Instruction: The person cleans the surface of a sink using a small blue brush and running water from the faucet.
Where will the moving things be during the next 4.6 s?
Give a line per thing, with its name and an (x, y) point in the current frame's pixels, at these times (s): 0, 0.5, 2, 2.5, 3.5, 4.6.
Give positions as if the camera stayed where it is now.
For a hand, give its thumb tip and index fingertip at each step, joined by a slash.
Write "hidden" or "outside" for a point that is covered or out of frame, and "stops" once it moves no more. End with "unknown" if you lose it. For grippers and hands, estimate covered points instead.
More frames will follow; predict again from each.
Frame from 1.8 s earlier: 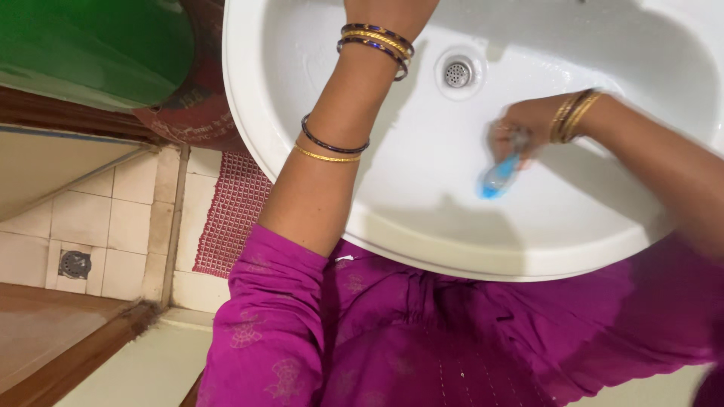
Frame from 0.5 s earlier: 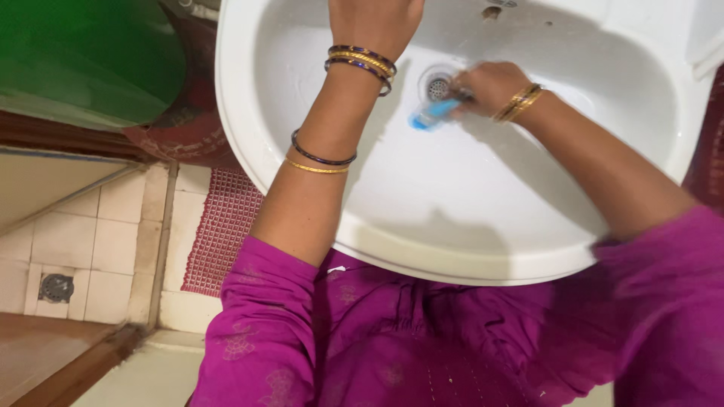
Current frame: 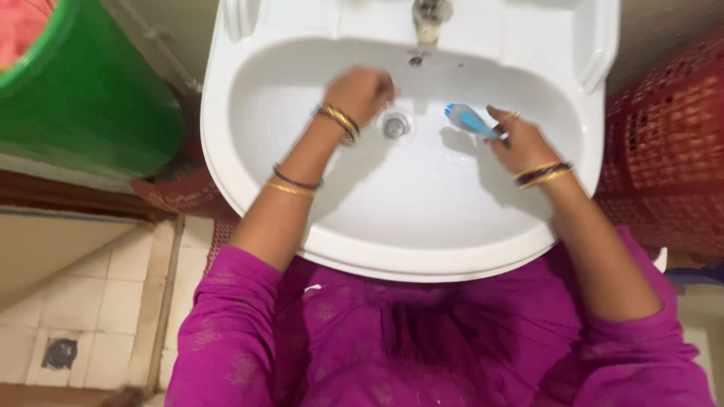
small blue scrub brush: (473, 122) (445, 113) (492, 174) (477, 183) (509, 167) (468, 104)
left hand: (397, 92)/(386, 97) (458, 121)/(440, 141) (478, 182)/(456, 182) (471, 185)/(444, 186) (501, 181)/(480, 176) (470, 111)/(462, 120)
right hand: (493, 140)/(489, 110) (452, 157)/(476, 114) (556, 105)/(573, 58) (560, 103)/(577, 61) (556, 97)/(571, 59) (645, 45)/(617, 43)

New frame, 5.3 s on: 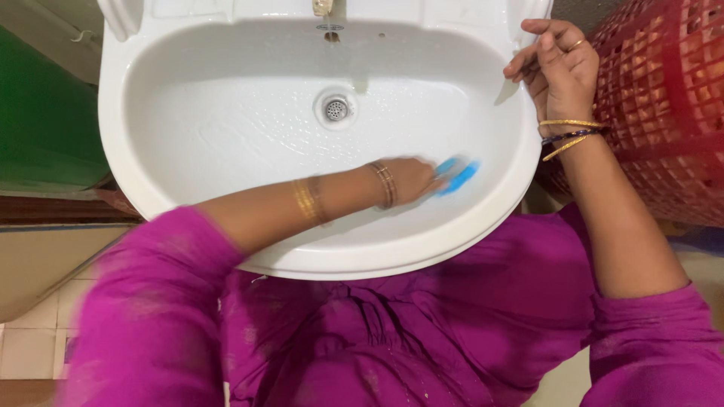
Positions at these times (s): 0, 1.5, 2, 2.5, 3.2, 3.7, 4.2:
small blue scrub brush: (450, 175) (417, 159) (244, 94) (452, 96) (396, 96) (266, 86) (335, 119)
left hand: (436, 184)/(410, 186) (408, 164)/(397, 165) (242, 129)/(243, 124) (435, 122)/(427, 109) (381, 110)/(378, 103) (256, 127)/(255, 110) (306, 139)/(308, 130)
right hand: (547, 33)/(529, 34) (522, 57)/(520, 53) (515, 55)/(513, 51) (508, 54)/(508, 48) (506, 55)/(507, 49) (505, 58)/(506, 53) (504, 60)/(505, 51)

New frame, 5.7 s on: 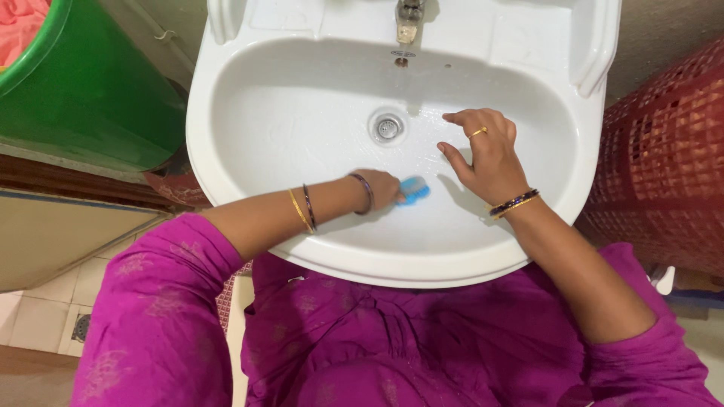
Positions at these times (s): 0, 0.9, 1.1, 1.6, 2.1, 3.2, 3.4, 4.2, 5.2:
small blue scrub brush: (409, 192) (422, 188) (426, 159) (425, 149) (466, 159) (479, 168) (454, 189) (484, 168) (483, 214)
left hand: (388, 191)/(379, 187) (399, 193)/(396, 188) (406, 170)/(403, 161) (406, 168)/(403, 159) (441, 180)/(442, 162) (456, 186)/(447, 182) (437, 204)/(439, 191) (471, 182)/(456, 181) (466, 217)/(447, 216)
right hand: (443, 146)/(448, 121) (452, 137)/(458, 113) (480, 120)/(490, 98) (528, 102)/(535, 81) (550, 91)/(576, 62) (546, 92)/(569, 66) (548, 90)/(570, 66) stops

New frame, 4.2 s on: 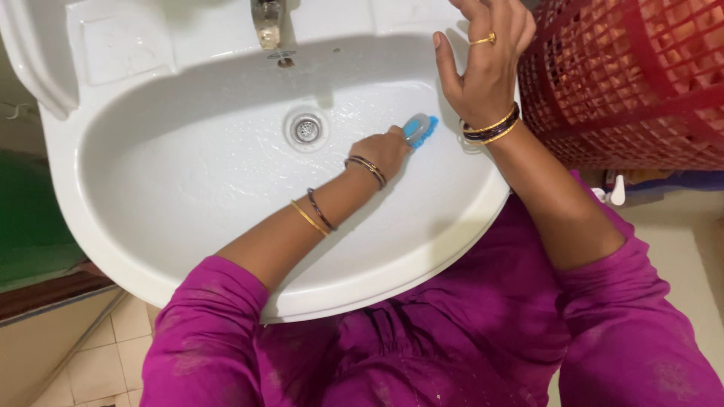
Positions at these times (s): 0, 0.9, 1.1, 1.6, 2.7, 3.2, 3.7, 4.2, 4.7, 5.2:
small blue scrub brush: (416, 132) (430, 179) (398, 146) (421, 159) (391, 154) (397, 171) (343, 155) (260, 131) (250, 120) (359, 202)
left hand: (407, 151)/(394, 153) (414, 188)/(396, 191) (391, 163)/(380, 165) (411, 173)/(391, 168) (391, 204)/(389, 195) (379, 199)/(387, 185) (248, 176)/(251, 163) (278, 158)/(267, 156) (284, 176)/(256, 144) (181, 64)/(183, 69)

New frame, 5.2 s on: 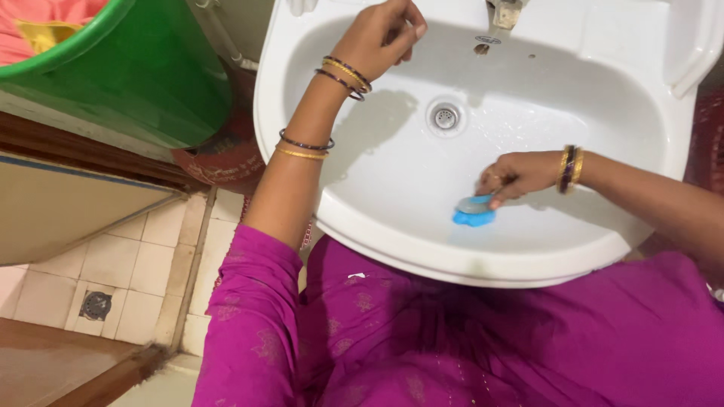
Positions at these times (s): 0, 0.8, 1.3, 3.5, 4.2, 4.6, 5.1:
small blue scrub brush: (477, 207) (411, 198) (391, 198) (378, 146) (328, 113) (358, 143) (329, 131)
left hand: (423, 28)/(415, 32) (398, 27)/(377, 59) (391, 32)/(376, 61) unknown
right hand: (489, 207)/(487, 199) (419, 203)/(425, 200) (412, 201)/(422, 198) (390, 149)/(400, 141) (345, 121)/(341, 111) (374, 148)/(379, 144) (349, 135)/(349, 130)

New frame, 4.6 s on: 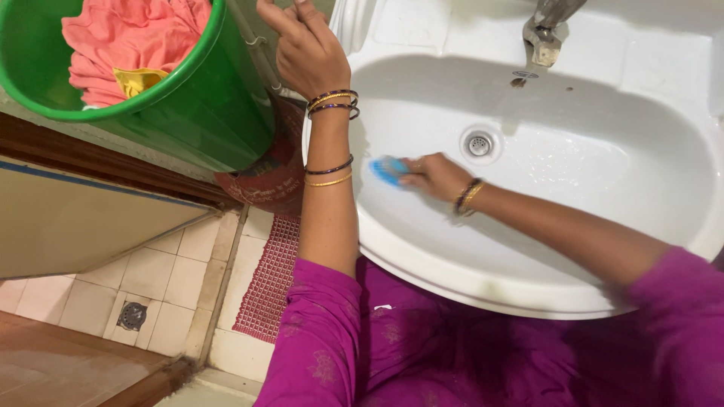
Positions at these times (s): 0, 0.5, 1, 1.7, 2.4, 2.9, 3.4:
small blue scrub brush: (393, 171) (365, 159) (387, 198) (389, 192) (364, 152) (506, 245) (474, 221)
left hand: outside outside (332, 132)/(306, 95) (328, 213)/(315, 133) (323, 239)/(316, 146) (320, 242)/(321, 145) (345, 235)/(332, 147)
right hand: (408, 176)/(412, 172) (385, 164)/(385, 158) (407, 206)/(408, 196) (408, 205)/(411, 194) (384, 161)/(393, 159) (504, 243)/(500, 238) (490, 217)/(502, 214)

